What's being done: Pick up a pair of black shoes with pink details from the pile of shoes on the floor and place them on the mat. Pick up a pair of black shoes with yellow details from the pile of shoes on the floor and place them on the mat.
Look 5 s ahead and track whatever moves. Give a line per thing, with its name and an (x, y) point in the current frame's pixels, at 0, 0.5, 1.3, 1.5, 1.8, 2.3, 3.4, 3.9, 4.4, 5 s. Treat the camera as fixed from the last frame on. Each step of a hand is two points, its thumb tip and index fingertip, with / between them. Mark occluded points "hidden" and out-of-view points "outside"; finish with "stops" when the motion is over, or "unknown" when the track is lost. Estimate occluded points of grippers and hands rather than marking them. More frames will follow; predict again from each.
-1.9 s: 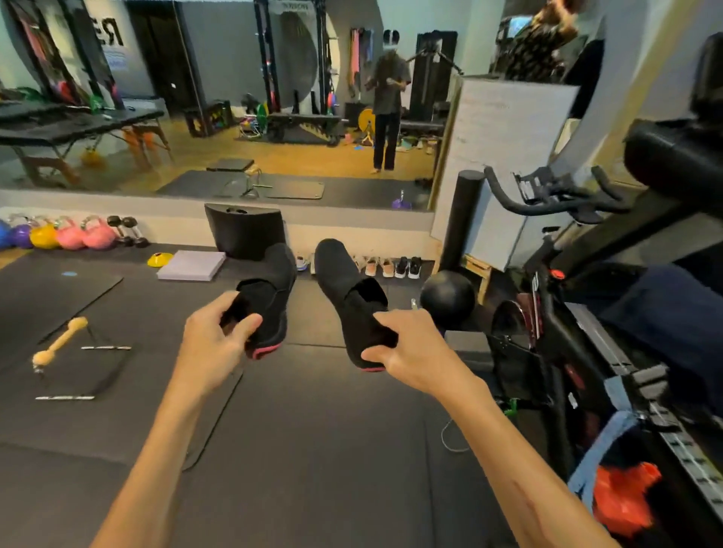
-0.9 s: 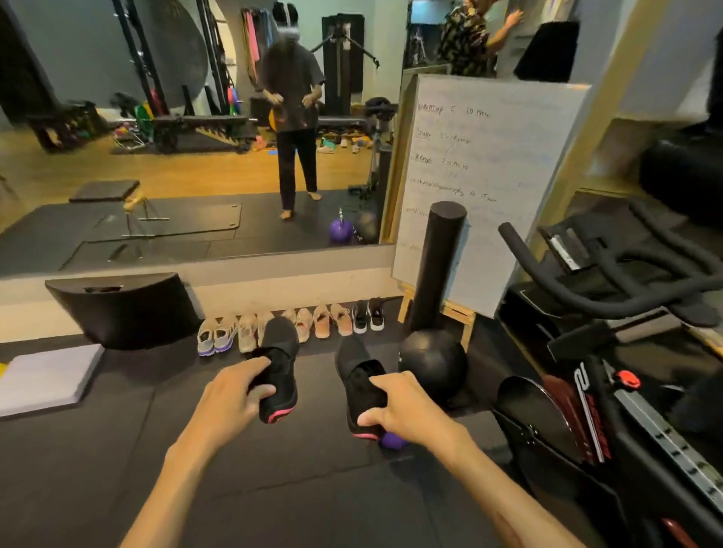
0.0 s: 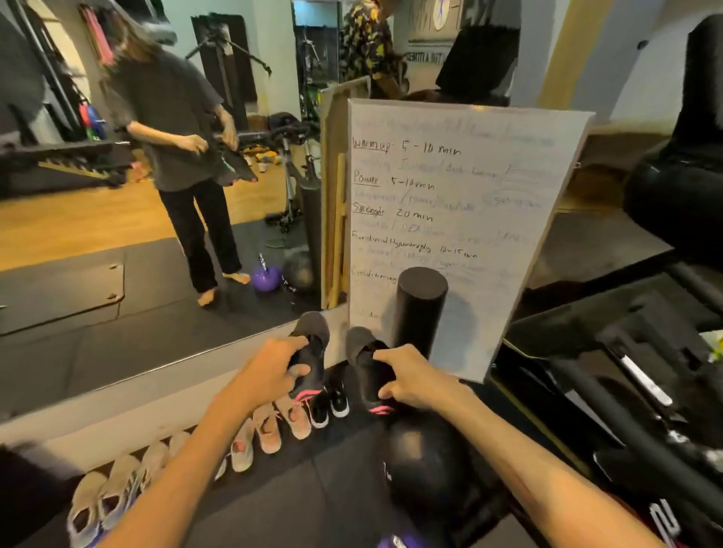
black slip-on shoe with pink heel: (308, 354) (278, 271) (319, 415) (327, 432) (336, 447) (331, 435) hidden hidden hidden hidden
black slip-on shoe with pink heel: (369, 367) (314, 277) (348, 419) (351, 433) (352, 437) (349, 432) hidden hidden hidden hidden
left hand: (303, 368)/(303, 352) (288, 292)/(287, 285) (320, 449)/(322, 440) (337, 461)/(340, 456) (347, 471)/(351, 466) (340, 453)/(341, 442) (414, 188)/(433, 148) unknown
right hand: (378, 393)/(368, 362) (323, 306)/(322, 297) (358, 441)/(354, 436) (362, 456)/(357, 451) (362, 464)/(357, 458) (353, 446)/(354, 439) (473, 203)/(513, 175) unknown

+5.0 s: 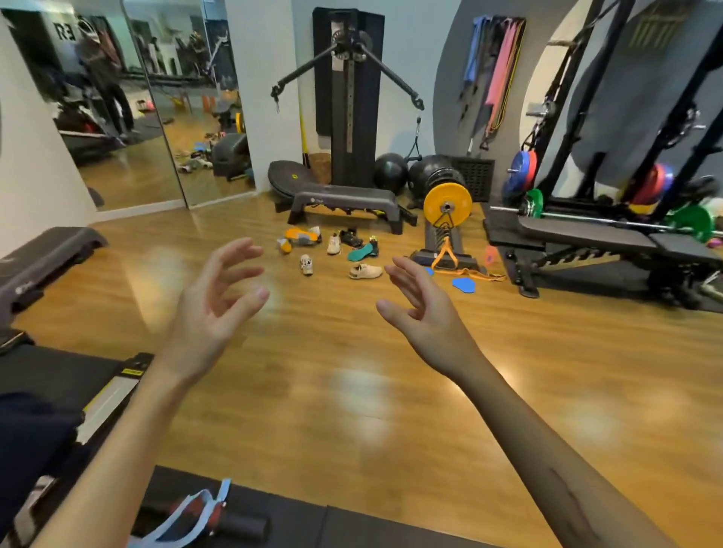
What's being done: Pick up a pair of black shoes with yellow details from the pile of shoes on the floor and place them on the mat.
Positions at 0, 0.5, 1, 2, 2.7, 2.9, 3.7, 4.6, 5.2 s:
left hand: (268, 287)/(256, 240) (319, 207)/(308, 189) (285, 197)/(278, 180) (302, 150)/(295, 145) (299, 140)/(297, 135) (306, 140)/(305, 135) (340, 135)/(340, 130) (336, 152)/(338, 150) (338, 209)/(341, 212)
right hand: (377, 302)/(393, 254) (388, 233)/(390, 214) (350, 199)/(352, 182) (355, 157)/(351, 149) (345, 141)/(342, 136) (348, 141)/(346, 137) (367, 137)/(367, 134) (346, 158)/(347, 158) (344, 213)/(346, 213)

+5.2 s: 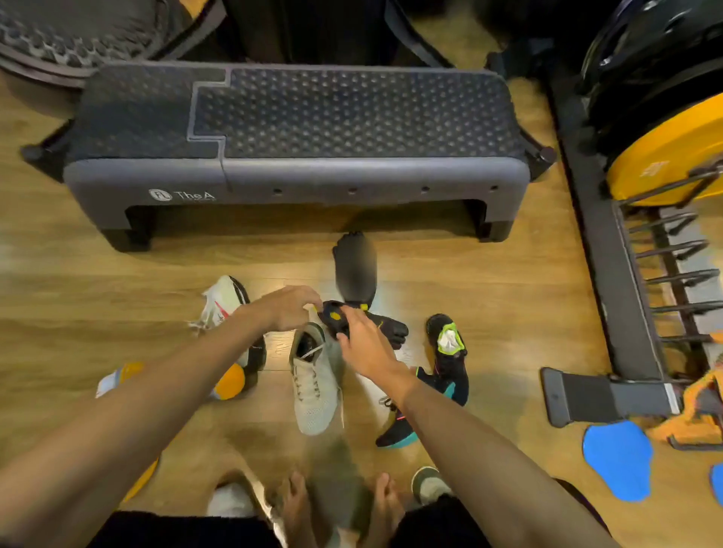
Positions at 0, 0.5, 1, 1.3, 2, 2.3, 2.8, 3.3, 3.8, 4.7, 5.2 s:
black toe shoe with yellow details: (373, 327) (374, 332) (380, 346) (375, 310) hidden hidden hidden hidden hidden hidden hidden
left hand: (305, 313)/(321, 310) (365, 302)/(363, 298) (358, 295)/(351, 288) (355, 272)/(351, 264) unknown
right hand: (340, 334)/(343, 308) (338, 319)/(340, 314) (347, 345)/(351, 342) (394, 279)/(388, 288) unknown

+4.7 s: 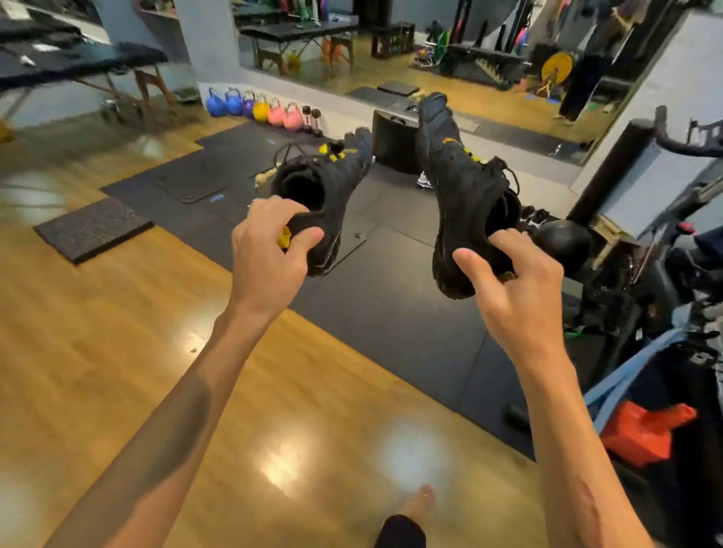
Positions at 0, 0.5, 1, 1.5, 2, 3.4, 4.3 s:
black toe shoe with yellow details: (322, 198) (450, 131) (473, 110) (511, 76) (535, 71) (510, 167) (490, 211)
black toe shoe with yellow details: (468, 198) (530, 143) (522, 109) (556, 83) (569, 75) (524, 178) (500, 217)
left hand: (315, 229)/(307, 222) (441, 153)/(440, 146) (470, 124)/(469, 120) (504, 87)/(504, 83) (528, 82)/(527, 78) (506, 174)/(506, 173) (484, 219)/(488, 219)
right hand: (457, 249)/(474, 260) (527, 163)/(532, 174) (521, 126)/(529, 129) (555, 92)/(558, 97) (569, 79)/(572, 83) (522, 184)/(522, 183) (495, 224)/(494, 226)

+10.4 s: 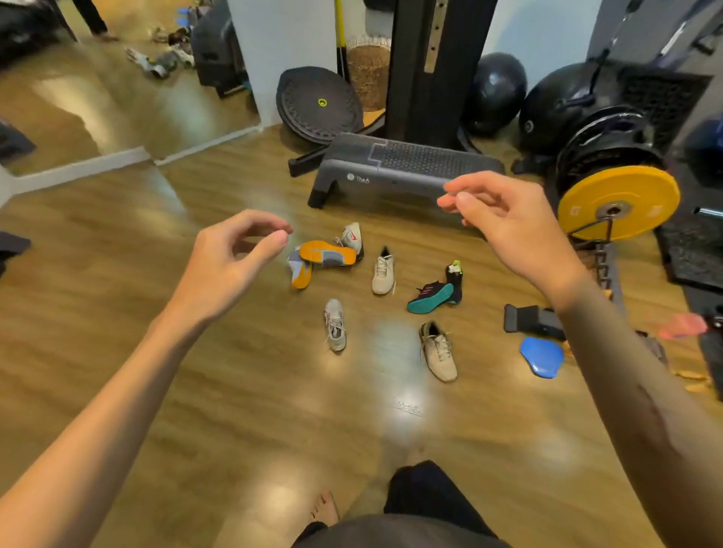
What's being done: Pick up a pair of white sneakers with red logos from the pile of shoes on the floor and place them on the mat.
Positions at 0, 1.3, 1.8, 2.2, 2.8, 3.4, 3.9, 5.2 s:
white sneaker with red logo: (334, 324) (334, 324) (334, 324) (340, 318) (350, 266) (347, 265) (347, 266) (340, 277)
white sneaker with red logo: (351, 238) (351, 238) (351, 238) (351, 238) (352, 237) (356, 237) (378, 238) (363, 289)
left hand: (286, 234)/(291, 230) (319, 169)/(320, 171) (341, 325)/(337, 322) (343, 329)/(340, 334) (348, 292)/(348, 287) (349, 290)/(348, 284) (350, 288)/(347, 281) (347, 295)/(345, 295)
right hand: (459, 196)/(445, 186) (380, 153)/(372, 150) (356, 238)/(359, 219) (357, 248)/(354, 236) (360, 246)/(355, 243) (359, 252)/(363, 249) (383, 232)/(389, 225) (374, 303)/(373, 303)

